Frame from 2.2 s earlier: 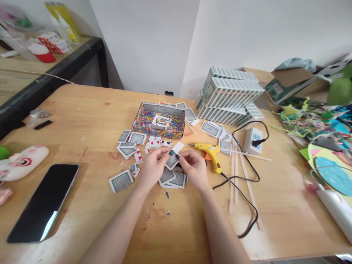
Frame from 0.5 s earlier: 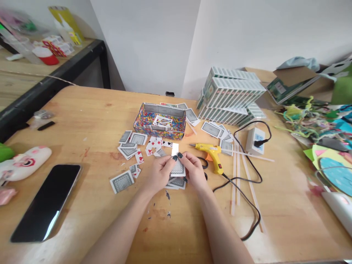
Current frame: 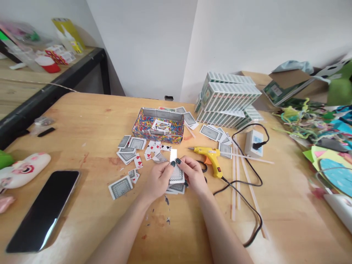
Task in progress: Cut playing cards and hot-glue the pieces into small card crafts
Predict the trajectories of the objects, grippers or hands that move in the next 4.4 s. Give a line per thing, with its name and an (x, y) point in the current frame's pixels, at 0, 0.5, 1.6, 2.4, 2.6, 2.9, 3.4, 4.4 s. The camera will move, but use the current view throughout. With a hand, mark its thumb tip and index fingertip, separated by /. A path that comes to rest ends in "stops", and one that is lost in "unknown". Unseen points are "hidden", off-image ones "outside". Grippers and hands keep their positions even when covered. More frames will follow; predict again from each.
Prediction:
playing card piece with white tab: (177, 174) (177, 173) (176, 174) (173, 170) (170, 162) (162, 173) (163, 179) (163, 179)
five of spades card piece: (137, 144) (137, 144) (137, 144) (137, 144) (137, 144) (137, 144) (137, 144) (169, 156)
left hand: (173, 164)/(168, 175) (175, 164)/(169, 176) (172, 165)/(166, 177) (172, 163)/(165, 173) (167, 158)/(167, 163) (162, 168)/(160, 174) (153, 156)/(154, 155) (170, 164)/(163, 147)
right hand: (179, 162)/(180, 169) (179, 162)/(180, 169) (177, 162)/(178, 169) (179, 159)/(178, 164) (182, 159)/(181, 163) (188, 156)/(185, 161) (190, 158)/(188, 163) (186, 159)/(182, 164)

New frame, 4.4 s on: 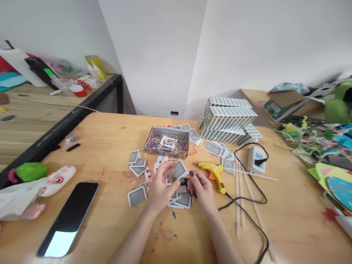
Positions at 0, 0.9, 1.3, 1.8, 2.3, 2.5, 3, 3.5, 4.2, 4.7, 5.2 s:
five of spades card piece: (177, 171) (184, 173) (177, 169) (176, 168) (179, 172) (180, 172) (180, 173) (179, 173) (179, 174) (183, 176) (152, 157)
yellow hot glue gun: (215, 170) (215, 170) (213, 168) (213, 165) (204, 167) (204, 167) (205, 167) (206, 166) (207, 166) (209, 166) (210, 170)
left hand: (178, 178)/(172, 163) (176, 175)/(179, 176) (171, 169)/(171, 169) (169, 169)/(171, 170) (173, 172)/(174, 172) (173, 172)/(174, 172) (173, 172)/(174, 173) (173, 172)/(174, 172) (172, 172)/(173, 174) (176, 175)/(177, 174) (148, 160)/(148, 159)
right hand: (192, 174)/(188, 178) (187, 176)/(187, 182) (212, 173)/(222, 174) (208, 170)/(217, 171) (201, 174)/(211, 173) (202, 174)/(211, 174) (205, 174)/(211, 175) (206, 174)/(213, 175) (206, 173)/(213, 174) (204, 171)/(203, 170) (186, 173)/(183, 171)

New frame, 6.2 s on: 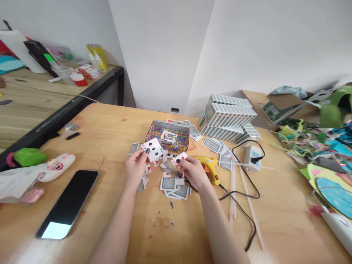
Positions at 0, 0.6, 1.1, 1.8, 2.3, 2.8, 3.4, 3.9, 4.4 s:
five of spades card piece: (153, 150) (172, 162) (175, 167) (176, 169) (176, 170) (176, 172) stops
small red-suit card strip: (180, 158) (190, 162) (184, 169) stops
left hand: (149, 152)/(149, 153) (165, 162)/(166, 162) (169, 164)/(169, 165) (170, 166)/(170, 166) (169, 166)/(171, 166) (169, 166)/(173, 166) (173, 168)/(175, 169) (170, 162)/(175, 167) (178, 170)/(178, 167)
right hand: (178, 162)/(179, 165) (194, 165)/(189, 163) (189, 169)/(188, 168) (190, 167)/(190, 166) (190, 167)/(190, 166) (189, 168)/(191, 169) (189, 168)/(192, 168) (189, 168)/(190, 168) (187, 171)/(186, 170)

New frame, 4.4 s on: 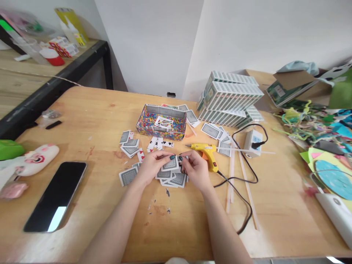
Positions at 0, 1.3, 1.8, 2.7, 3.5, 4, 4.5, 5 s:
five of spades card piece: (171, 164) (171, 171) (171, 161) (176, 165) (176, 167) (177, 164) (177, 166) (177, 168)
small red-suit card strip: (181, 155) (179, 158) (176, 149) stops
left hand: (173, 159)/(174, 155) (174, 164)/(173, 166) (171, 155)/(169, 154) (176, 160)/(173, 161) (174, 162)/(170, 162) (175, 158)/(173, 159) (174, 161)/(168, 170) (175, 161)/(169, 171)

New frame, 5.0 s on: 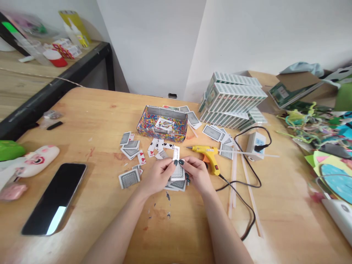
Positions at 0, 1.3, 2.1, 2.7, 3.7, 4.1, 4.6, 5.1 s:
five of spades card piece: (178, 171) (162, 174) (167, 179) (166, 176) stops
small red-suit card strip: (177, 153) (171, 161) (178, 173) stops
clubs playing card piece: (131, 150) (131, 150) (131, 150) (133, 146) (173, 157) (175, 160) (172, 159) (172, 163)
left hand: (176, 164)/(170, 174) (164, 166)/(160, 170) (171, 170)/(165, 172) (138, 148)/(135, 142) (169, 160)/(176, 154) (171, 159)/(178, 156) (170, 158)/(174, 152) (171, 166)/(178, 156)
right hand: (182, 162)/(180, 166) (198, 151)/(194, 155) (195, 152)/(191, 157) (195, 153)/(191, 157) (175, 164)/(172, 153) (178, 163)/(170, 156) (180, 162)/(178, 154) (177, 165)/(178, 162)

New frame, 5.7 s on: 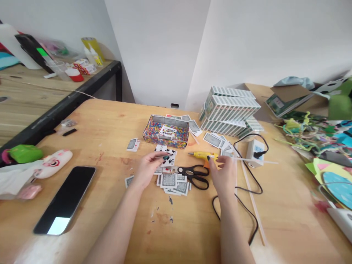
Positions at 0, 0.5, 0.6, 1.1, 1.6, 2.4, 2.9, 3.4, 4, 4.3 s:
yellow hot glue gun: (208, 158) (208, 159) (208, 159) (201, 156) (200, 156) (202, 156) (209, 157) stops
clubs playing card piece: (167, 155) (159, 151) (159, 152) (173, 160) (176, 161) (174, 160) (165, 152) (145, 143) (148, 145) (150, 146)
left hand: (165, 159)/(166, 153) (154, 151)/(152, 145) (155, 152)/(155, 148) (165, 158)/(167, 158) (167, 159)/(168, 162) (166, 158)/(167, 161) (158, 154)/(158, 156) (140, 147)/(141, 150) (142, 149)/(142, 149) (143, 149)/(144, 151)
right hand: (209, 159)/(217, 159) (204, 164)/(214, 162) (205, 164)/(215, 162) (197, 163)/(206, 159) (198, 164)/(206, 161) (202, 164)/(208, 164) (205, 163)/(212, 162) (175, 175)/(170, 171) (172, 176)/(172, 168) (171, 178)/(170, 175)

